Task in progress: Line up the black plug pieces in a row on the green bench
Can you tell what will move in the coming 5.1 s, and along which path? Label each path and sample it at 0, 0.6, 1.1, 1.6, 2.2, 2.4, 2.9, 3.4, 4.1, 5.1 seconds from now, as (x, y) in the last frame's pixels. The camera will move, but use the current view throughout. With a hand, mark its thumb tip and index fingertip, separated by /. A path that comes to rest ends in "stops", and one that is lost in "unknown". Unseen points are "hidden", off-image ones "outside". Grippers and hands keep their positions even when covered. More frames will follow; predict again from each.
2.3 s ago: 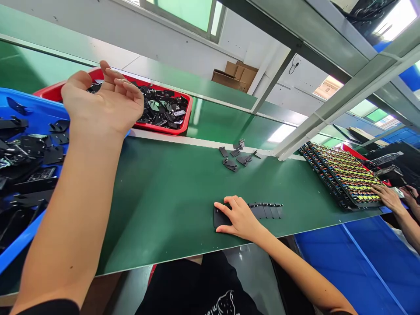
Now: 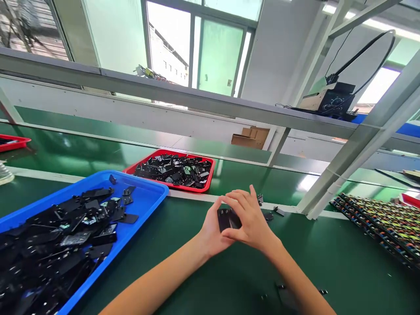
bunch of black plug pieces: (228, 220) (234, 213) (234, 215) (233, 213) (234, 214) (236, 216) (235, 221) (231, 216) (231, 217) (175, 196)
left hand: (227, 199)/(240, 205) (223, 191)/(241, 203) (224, 187)/(251, 196) (223, 187)/(250, 197) (224, 186)/(255, 197) (228, 189)/(257, 200) (228, 203)/(249, 208) (223, 187)/(251, 196) (227, 190)/(254, 198) (171, 180)/(180, 180)
right hand: (221, 232)/(222, 201) (236, 224)/(232, 198) (247, 225)/(243, 193) (243, 229)/(242, 198) (278, 200)/(282, 175) (270, 212)/(271, 178) (230, 210)/(224, 187) (253, 227)/(251, 189) (245, 230)/(241, 197) (271, 218)/(264, 188)

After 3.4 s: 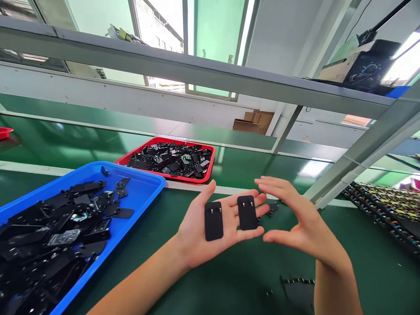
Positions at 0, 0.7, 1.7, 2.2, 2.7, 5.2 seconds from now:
bunch of black plug pieces: (231, 217) (232, 218) (169, 188) hidden hidden hidden
bunch of black plug pieces: (299, 284) (299, 284) (299, 284) (299, 284) (310, 286) (246, 255)
left hand: (221, 182)/(256, 191) (226, 185)/(260, 194) (163, 171)/(174, 171) unknown
right hand: (259, 233)/(258, 186) (248, 232)/(244, 194) (282, 221)/(273, 182) (302, 255)/(294, 211) (336, 273)/(322, 250) (234, 286)/(233, 231)

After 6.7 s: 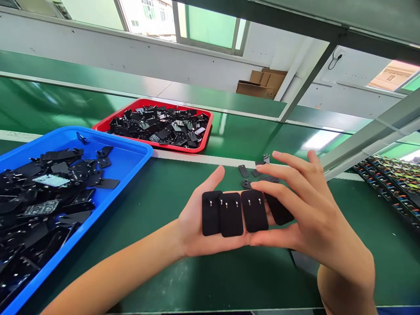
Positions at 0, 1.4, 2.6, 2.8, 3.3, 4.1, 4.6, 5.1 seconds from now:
bunch of black plug pieces: (243, 213) (241, 211) (224, 233) (225, 234) (223, 229) (211, 211) stops
left hand: (224, 170)/(267, 193) (228, 166)/(281, 191) (216, 202)/(246, 219) (217, 202)/(247, 221) (213, 200)/(244, 215) (197, 185)/(232, 197) stops
right hand: (246, 236)/(254, 189) (266, 240)/(267, 185) (342, 185)/(328, 192) (317, 182)/(312, 193) (316, 183)/(302, 190) (311, 181)/(300, 190) (307, 181)/(298, 190) (306, 181)/(296, 190)

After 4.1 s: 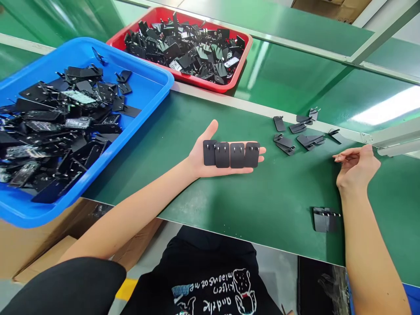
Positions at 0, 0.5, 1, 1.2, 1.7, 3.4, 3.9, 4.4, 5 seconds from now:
bunch of black plug pieces: (231, 154) (229, 152) (229, 153) (230, 152) (231, 154) (198, 160) (215, 145) (64, 81) hidden
small stack of black plug pieces: (325, 220) (325, 220) (325, 220) (325, 220) (325, 220) (325, 220) (325, 220) (325, 220) (295, 197)
right hand: (369, 144)/(344, 154) (363, 143)/(341, 154) (362, 144)/(338, 153) (360, 144)/(338, 154) (361, 143)/(338, 153) (198, 173)/(192, 135) (373, 221)/(357, 200) unknown

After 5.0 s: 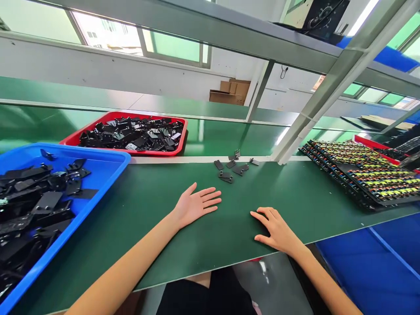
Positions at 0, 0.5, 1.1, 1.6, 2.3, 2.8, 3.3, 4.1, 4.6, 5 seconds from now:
small stack of black plug pieces: (244, 215) (223, 207) (211, 217) (202, 229) (153, 242) (160, 245) (167, 238) (175, 228) (147, 240) (147, 238)
black plug piece: (226, 177) (226, 177) (222, 176) (227, 219) (219, 236) (199, 232) (192, 222) hidden hidden hidden
black plug piece: (219, 164) (219, 164) (219, 164) (219, 164) (219, 164) (219, 164) (219, 164) (217, 167) (196, 217) (195, 222)
left hand: (201, 183)/(216, 188) (199, 186)/(215, 191) (221, 224)/(219, 200) (206, 236)/(207, 214) (195, 237)/(205, 226) (169, 250)/(168, 228) (174, 247)/(169, 225) (181, 239)/(176, 214) (199, 229)/(186, 213) (198, 231)/(196, 213)
right hand: (254, 234)/(251, 214) (220, 206)/(221, 207) (219, 178)/(219, 172) (227, 222)/(223, 215) (231, 233)/(217, 226) (202, 241)/(186, 231) (190, 236)/(181, 215) (214, 179)/(208, 174) (210, 210)/(199, 201) (220, 203)/(212, 205)

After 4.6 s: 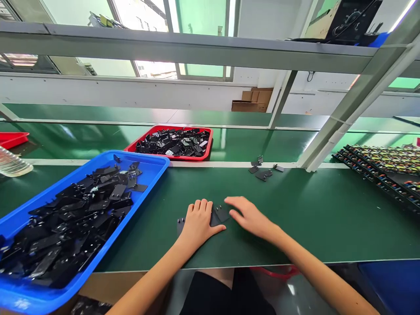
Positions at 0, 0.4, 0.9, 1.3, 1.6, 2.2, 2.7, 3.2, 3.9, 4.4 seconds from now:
small stack of black plug pieces: (182, 227) (183, 225) (184, 226) (184, 226) (184, 226) (184, 226) (184, 226) (184, 226) (184, 226) (173, 227)
black plug piece: (222, 214) (221, 217) hidden hidden hidden (194, 226) stops
black plug piece: (263, 175) (263, 175) (263, 175) (263, 175) (250, 187) hidden hidden hidden hidden hidden
black plug piece: (278, 168) (278, 168) (278, 168) (278, 168) (278, 168) (265, 176) hidden hidden hidden hidden
black plug piece: (258, 161) (258, 161) (258, 161) (258, 161) (258, 161) (258, 161) (256, 159) (254, 156) (255, 160) (260, 217)
left hand: (224, 224)/(213, 209) (224, 226)/(222, 210) (232, 227)/(228, 210) (238, 226)/(235, 205) (239, 227)/(235, 202) (255, 214)/(247, 202) (255, 216)/(245, 198) (244, 227)/(240, 206) (245, 234)/(243, 211) (181, 246)/(171, 221)
right hand: (234, 207)/(225, 198) (244, 203)/(236, 204) (249, 179)/(243, 177) (248, 193)/(241, 199) (251, 195)/(245, 196) (263, 182)/(259, 176) (248, 162)/(249, 158) (256, 208)/(251, 214) (252, 162)/(256, 168) (263, 217)/(271, 224)

